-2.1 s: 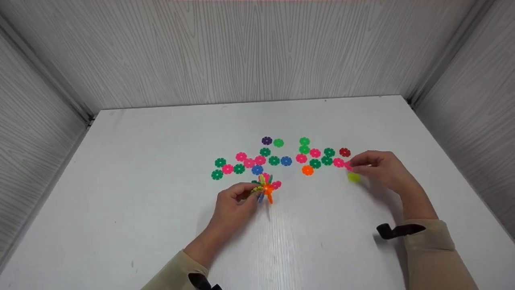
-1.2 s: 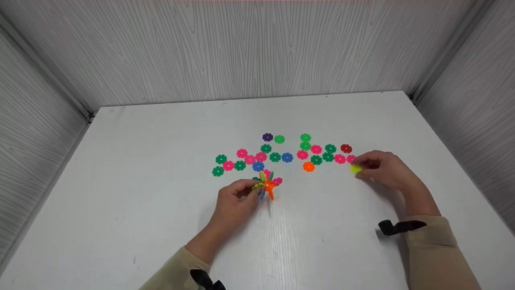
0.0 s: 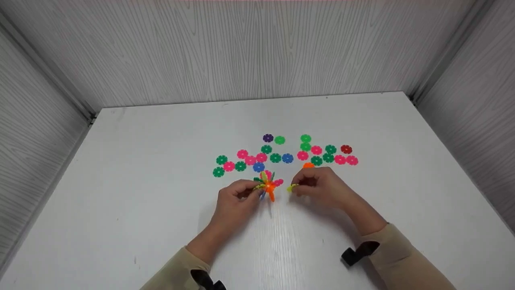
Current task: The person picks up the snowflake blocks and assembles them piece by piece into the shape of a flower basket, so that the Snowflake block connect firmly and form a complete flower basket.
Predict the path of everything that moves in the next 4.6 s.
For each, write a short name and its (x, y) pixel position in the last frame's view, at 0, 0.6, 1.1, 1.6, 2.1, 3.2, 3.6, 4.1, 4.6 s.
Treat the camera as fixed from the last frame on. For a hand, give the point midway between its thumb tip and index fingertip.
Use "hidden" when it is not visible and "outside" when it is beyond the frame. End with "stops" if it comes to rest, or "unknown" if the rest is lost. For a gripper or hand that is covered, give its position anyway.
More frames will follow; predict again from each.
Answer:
yellow snowflake block: (292, 188) (282, 187) (281, 185) (280, 187) (281, 188) (280, 188) (277, 189) stops
right hand: (289, 185) (277, 186) (277, 184) (277, 185) (277, 186) (275, 187) (286, 179) (308, 162) (303, 166)

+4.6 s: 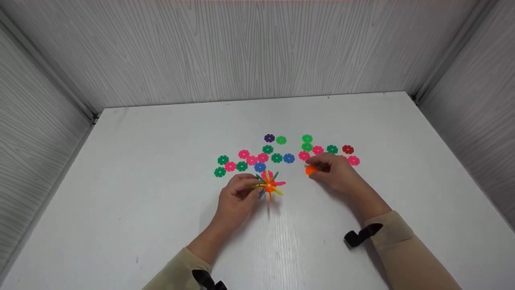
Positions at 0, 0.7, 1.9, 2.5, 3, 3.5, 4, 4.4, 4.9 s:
multicolored snowflake block assembly: (270, 185) (271, 191) (278, 201) (277, 202) (277, 204) (277, 202) (274, 207) (274, 210) (269, 204)
yellow snowflake block: (278, 192) (279, 197) (285, 210) (285, 211) (284, 214) (283, 212) (282, 216) (282, 217) (278, 213)
orange snowflake block: (311, 170) (300, 169) (282, 180) (284, 177) (281, 184) (280, 183) (275, 188) (273, 190) (268, 186)
left hand: (261, 183) (265, 186) (271, 196) (271, 196) (270, 196) (268, 194) (267, 188) (268, 190) (263, 185)
right hand: (305, 166) (295, 164) (280, 173) (281, 170) (278, 175) (278, 176) (275, 181) (272, 184) (309, 153)

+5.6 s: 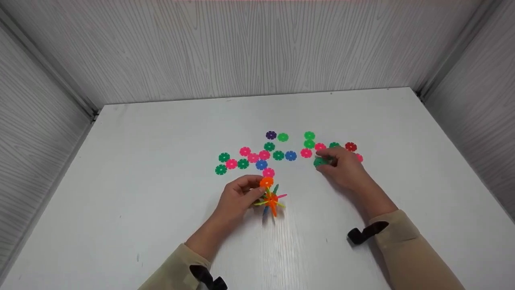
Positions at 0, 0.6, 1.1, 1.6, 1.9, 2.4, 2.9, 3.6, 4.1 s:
multicolored snowflake block assembly: (271, 199) (270, 195) (271, 196) (267, 199) (268, 201) (269, 204) (266, 198) (262, 191) (261, 191)
orange snowflake block: (266, 183) (260, 183) (261, 185) (259, 186) (260, 187) (263, 190) (257, 185) (248, 182) (246, 185)
dark green snowflake block: (319, 163) (299, 167) (278, 179) (274, 181) (273, 183) (272, 190) (270, 183) (259, 175) (256, 177)
blue snowflake block: (291, 155) (291, 155) (291, 155) (291, 155) (291, 155) (291, 155) (291, 155) (291, 155) (296, 171)
left hand: (263, 181) (263, 182) (265, 185) (268, 190) (269, 192) (270, 193) (266, 188) (259, 180) (259, 180)
right hand: (314, 158) (295, 163) (276, 174) (274, 175) (272, 177) (271, 183) (278, 171) (286, 153) (288, 168)

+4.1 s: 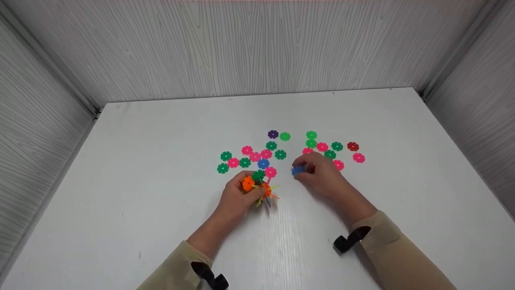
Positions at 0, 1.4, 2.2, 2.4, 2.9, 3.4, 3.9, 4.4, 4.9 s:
yellow snowflake block: hidden (275, 193) (276, 192) (277, 193) (279, 189) (281, 186) (282, 182) (281, 187) (278, 187)
orange snowflake block: (248, 184) (250, 186) (251, 188) (252, 190) (258, 187) (260, 189) (261, 186) (258, 194) (254, 198)
blue snowflake block: (298, 171) (276, 180) (274, 179) (274, 180) (275, 177) (278, 175) (279, 171) (276, 177) (272, 175)
right hand: (290, 167) (272, 173) (272, 174) (272, 174) (275, 170) (277, 169) (278, 165) (275, 170) (281, 160)

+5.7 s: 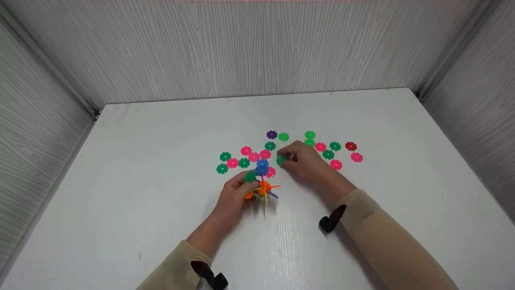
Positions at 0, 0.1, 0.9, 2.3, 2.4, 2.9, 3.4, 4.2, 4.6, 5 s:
orange snowflake block: (249, 196) (250, 196) (245, 190) (243, 193) (243, 193) (243, 193) (242, 193) (254, 205) (250, 203) (250, 203)
blue snowflake block: (262, 170) (262, 170) (259, 171) (258, 177) (259, 177) (258, 177) (258, 176) (255, 180) (248, 175) (247, 175)
dark green snowflake block: (282, 160) (283, 163) (279, 169) (271, 180) (272, 180) (270, 180) (269, 180) (268, 175) (260, 171) (260, 171)
right hand: (275, 156) (277, 159) (275, 164) (267, 177) (267, 177) (267, 177) (265, 177) (270, 162) (265, 165) (268, 171)

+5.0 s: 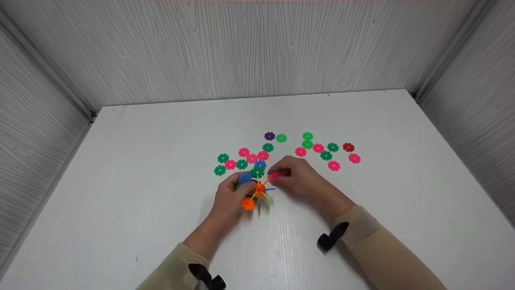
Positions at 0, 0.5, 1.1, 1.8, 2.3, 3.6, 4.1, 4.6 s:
orange snowflake block: (248, 205) (252, 206) (256, 207) (254, 211) (252, 213) (253, 210) (254, 209) (259, 205)
blue snowflake block: (245, 177) (245, 180) (247, 183) (244, 188) (243, 188) (242, 187) stops
dark green snowflake block: (257, 172) (256, 173) (255, 175) (253, 179) (253, 180) (251, 177) (249, 175) (244, 175)
pink snowflake block: (274, 176) (278, 172) (271, 172) (266, 177) (264, 179) (265, 176) (262, 173) (256, 169)
pink snowflake block: (301, 151) (301, 151) (301, 151) (301, 151) (301, 151) (299, 160) (301, 165) (277, 172)
right hand: (266, 173) (272, 168) (267, 168) (263, 171) (262, 174) (293, 153) (290, 163) (272, 166)

